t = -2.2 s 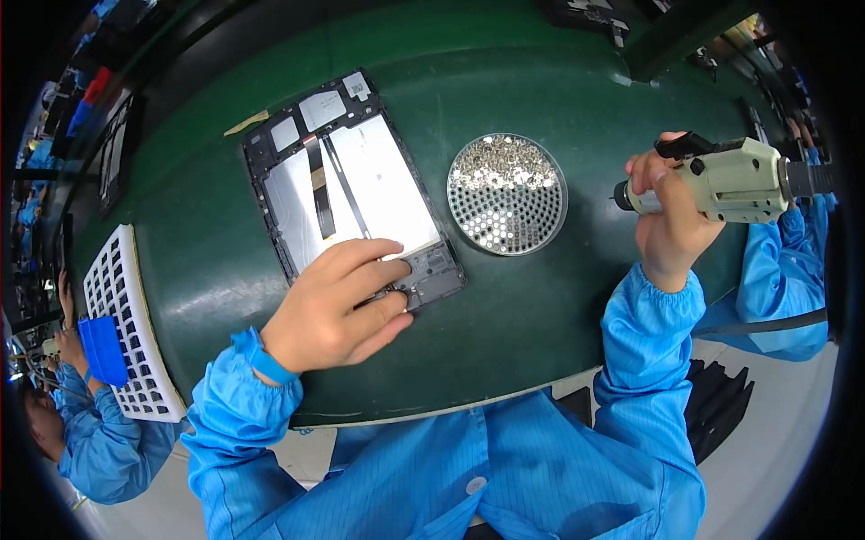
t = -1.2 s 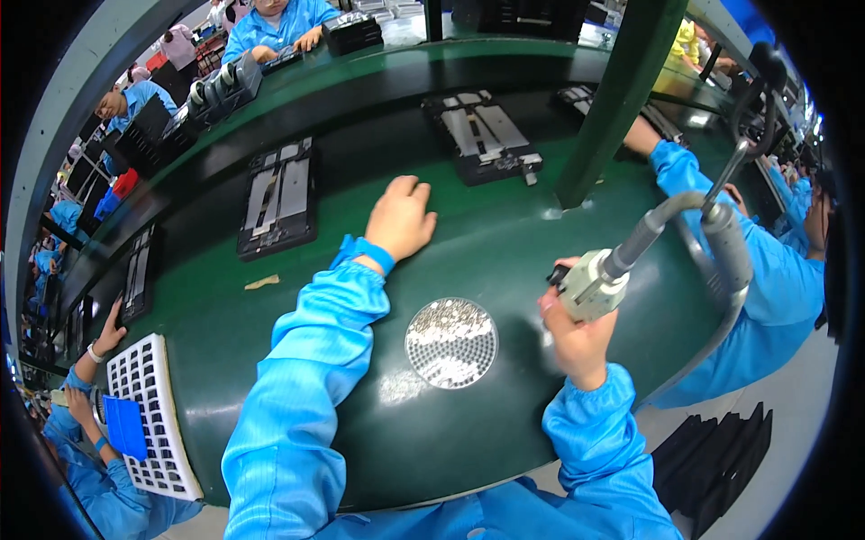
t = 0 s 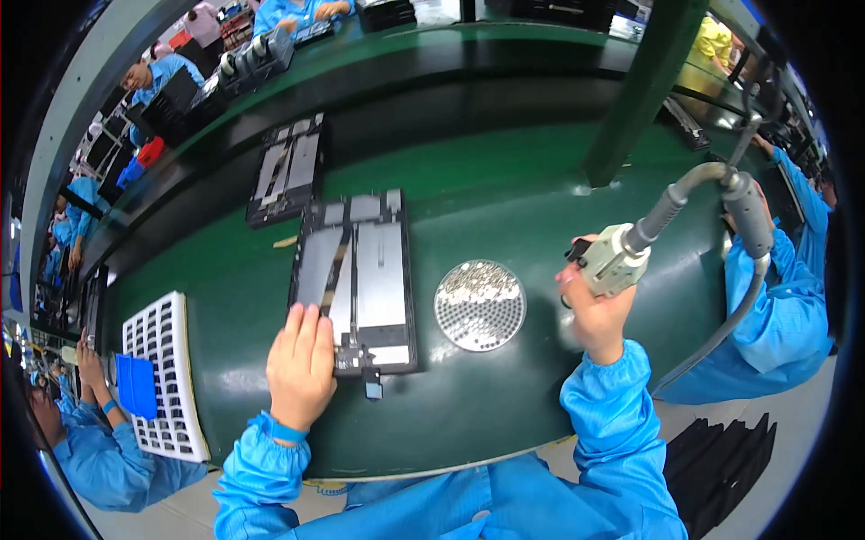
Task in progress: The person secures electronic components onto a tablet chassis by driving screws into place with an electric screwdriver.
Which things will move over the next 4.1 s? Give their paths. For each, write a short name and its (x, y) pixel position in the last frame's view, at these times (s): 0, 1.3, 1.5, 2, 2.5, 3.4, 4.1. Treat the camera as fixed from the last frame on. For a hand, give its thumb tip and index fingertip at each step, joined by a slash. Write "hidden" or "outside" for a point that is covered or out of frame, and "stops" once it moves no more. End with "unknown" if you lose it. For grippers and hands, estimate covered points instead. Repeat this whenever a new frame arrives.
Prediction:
pale green electric screwdriver: (608, 262) (620, 261) (620, 260) (621, 263) (627, 253) (502, 292) (494, 294)
black and silver tablet chassis: (354, 281) (354, 319) (355, 317) (355, 316) (357, 312) (382, 302) (386, 305)
left hand: (321, 342)/(325, 313) (395, 402)/(400, 385) (402, 403)/(404, 392) (400, 401)/(403, 389) (375, 401)/(395, 387) (416, 396)/(435, 381) (418, 395)/(437, 380)
right hand: (568, 270)/(584, 239) (571, 271)/(578, 237) (572, 272)/(578, 237) (572, 272)/(578, 238) (583, 263)/(585, 224) (490, 316)/(479, 268) (485, 317)/(474, 270)

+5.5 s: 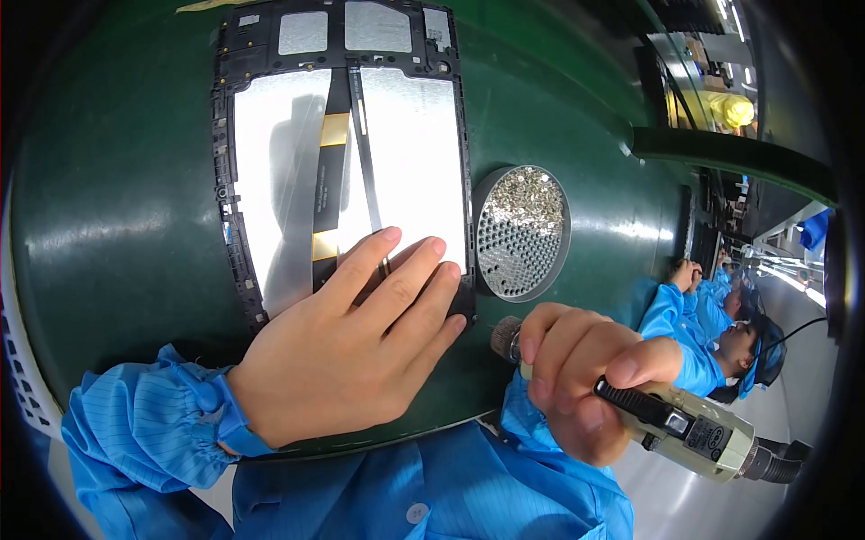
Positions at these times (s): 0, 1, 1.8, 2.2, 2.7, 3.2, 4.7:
pale green electric screwdriver: (655, 416) (658, 413) (646, 426) (665, 405) (681, 318) (676, 319) (632, 472)
left hand: (418, 353)/(442, 321) (423, 348)/(448, 323) (423, 349)/(445, 323) (417, 350)/(442, 325) (412, 349)/(438, 325) (401, 348)/(412, 335) (397, 361)/(414, 340)
right hand: (584, 417)/(628, 368) (594, 422)/(636, 377) (578, 423)/(622, 380) (600, 409)/(645, 360) (619, 300)/(657, 241) (619, 305)/(658, 247) (508, 437)/(559, 417)

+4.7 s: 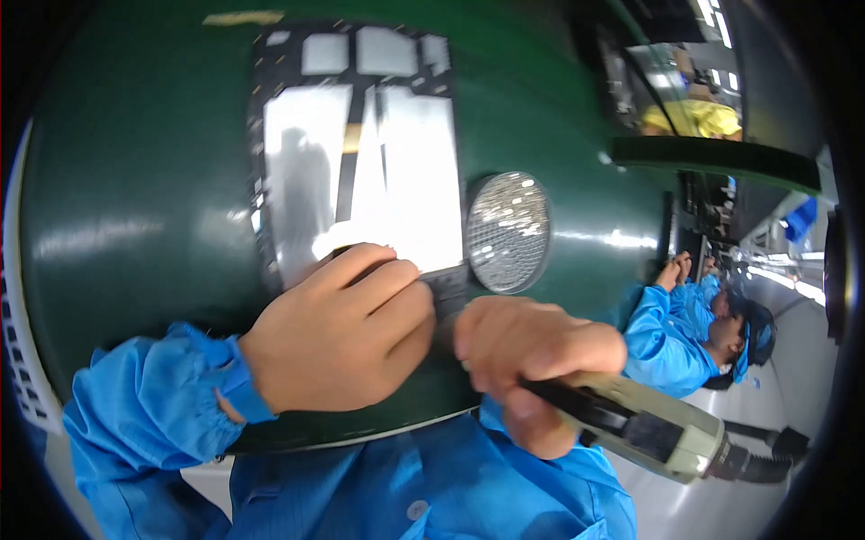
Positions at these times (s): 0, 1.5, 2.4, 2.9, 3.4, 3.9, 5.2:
pale green electric screwdriver: (615, 416) (662, 286) (640, 271) (623, 257) (608, 240) (640, 245) (664, 277)
black and silver tablet chassis: (358, 169) (434, 191) outside outside stops
black and silver tablet chassis: hidden (577, 59) (577, 59) (577, 59) (573, 40) (582, 75) (429, 229)
left hand: (391, 348)/(406, 326) (383, 343)/(400, 329) (330, 22)/outside (497, 74)/(500, 37) (530, 67)/(558, 52) (486, 76)/(534, 58) (420, 365)/(456, 345)
right hand: (496, 397)/(537, 362) (630, 266)/(642, 232) (606, 251)/(626, 232) (600, 256)/(617, 238) (594, 247)/(603, 224) (610, 240)/(630, 222) (628, 260)/(639, 238)

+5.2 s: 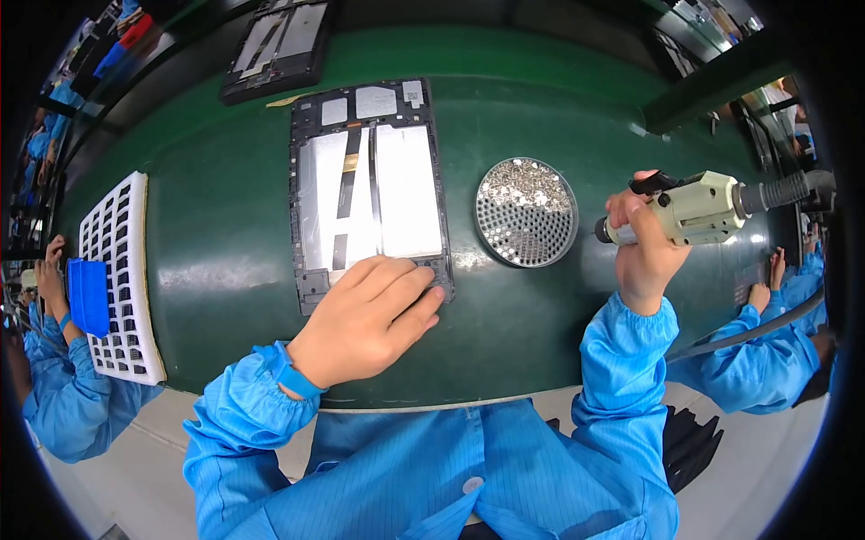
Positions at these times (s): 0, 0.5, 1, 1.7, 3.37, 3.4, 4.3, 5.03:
pale green electric screwdriver: (687, 212) (699, 222) (626, 202) (597, 203) (540, 255) (557, 246) (627, 206) (627, 205)
black and silver tablet chassis: (369, 196) (372, 187) (378, 178) (374, 180) (383, 181) stops
left hand: (419, 319)/(435, 295) (404, 308)/(429, 291) (425, 304)/(451, 281) (433, 299)/(452, 275) (445, 292)/(455, 270) stops
right hand: (632, 202)/(642, 175) (649, 206)/(657, 174) (567, 220)/(586, 162) (559, 216)/(579, 161) (494, 288)/(516, 225) (513, 275)/(536, 212) (578, 208)/(601, 163) (577, 208)/(600, 163)

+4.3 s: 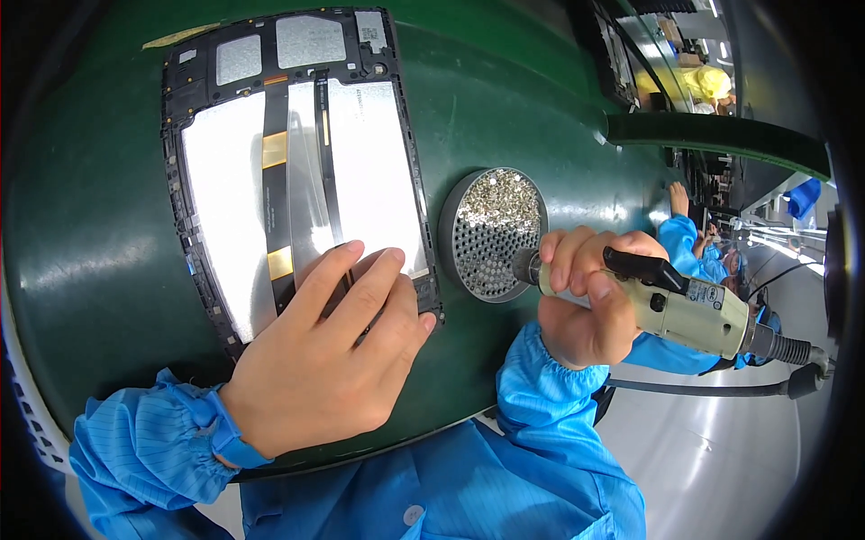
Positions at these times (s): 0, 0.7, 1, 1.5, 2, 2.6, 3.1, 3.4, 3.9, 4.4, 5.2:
pale green electric screwdriver: (660, 302) (660, 301) (658, 301) (628, 364) (666, 324) (681, 286) (669, 301) (666, 303) (663, 297) (658, 285) (627, 255)
black and silver tablet chassis: (297, 178) (305, 180) (303, 178) (358, 160) (339, 118) (395, 167) (590, 268) (616, 267) (624, 275) (647, 262) outside
left hand: (388, 351)/(410, 323) (390, 346)/(407, 319) (382, 350)/(400, 321) (406, 312)/(403, 301) (390, 283)/(392, 270) (429, 281)/(436, 277) (360, 325)/(370, 313) (361, 329)/(368, 319) (363, 331)/(368, 320) (340, 334)/(366, 312) (422, 41)/(430, 9)
right hand: (600, 283)/(635, 233) (597, 281)/(635, 234) (608, 291)/(643, 238) (549, 370)/(594, 320) (532, 343)/(594, 269) (638, 271)/(659, 231) (618, 275)/(648, 247) (611, 277)/(644, 250) (609, 273)/(639, 246) (608, 263)/(633, 234) (593, 246)/(619, 228)

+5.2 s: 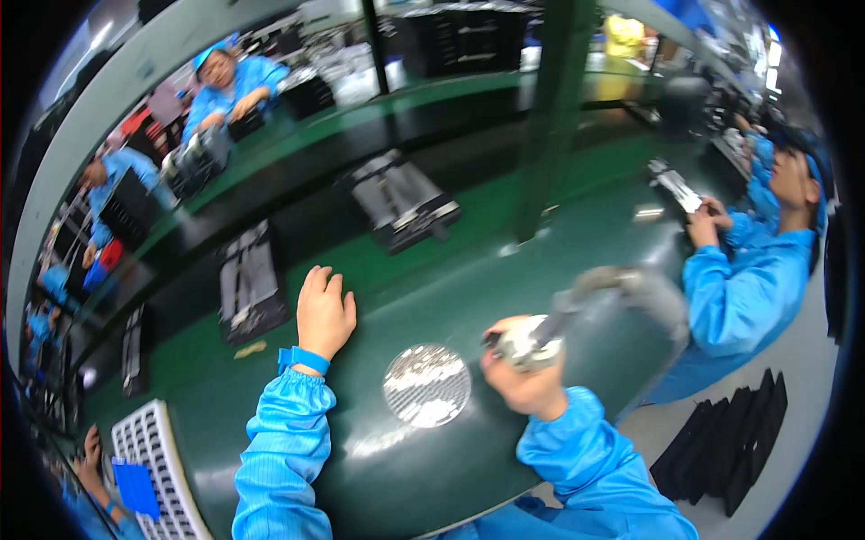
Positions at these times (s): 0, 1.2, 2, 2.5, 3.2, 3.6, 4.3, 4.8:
pale green electric screwdriver: (527, 344) (522, 333) (534, 334) (534, 335) (508, 320) (444, 378) (441, 388) (393, 444)
black and silver tablet chassis: (401, 200) (310, 326) (298, 428) (299, 424) (309, 410) (317, 407) stops
left hand: (348, 297)/(336, 277) (287, 384)/(283, 341) (368, 493)/(371, 479) (375, 476)/(369, 466) (396, 478)/(394, 453) (399, 473)/(394, 454) (390, 471)/(397, 455) (391, 470)/(398, 453)
right hand: (482, 363)/(491, 336) (482, 358)/(493, 323) (493, 349)/(492, 323) (491, 350)/(490, 323) (493, 338)/(477, 289) (430, 395)/(424, 354) (428, 402)/(424, 363) (399, 467)/(390, 428)

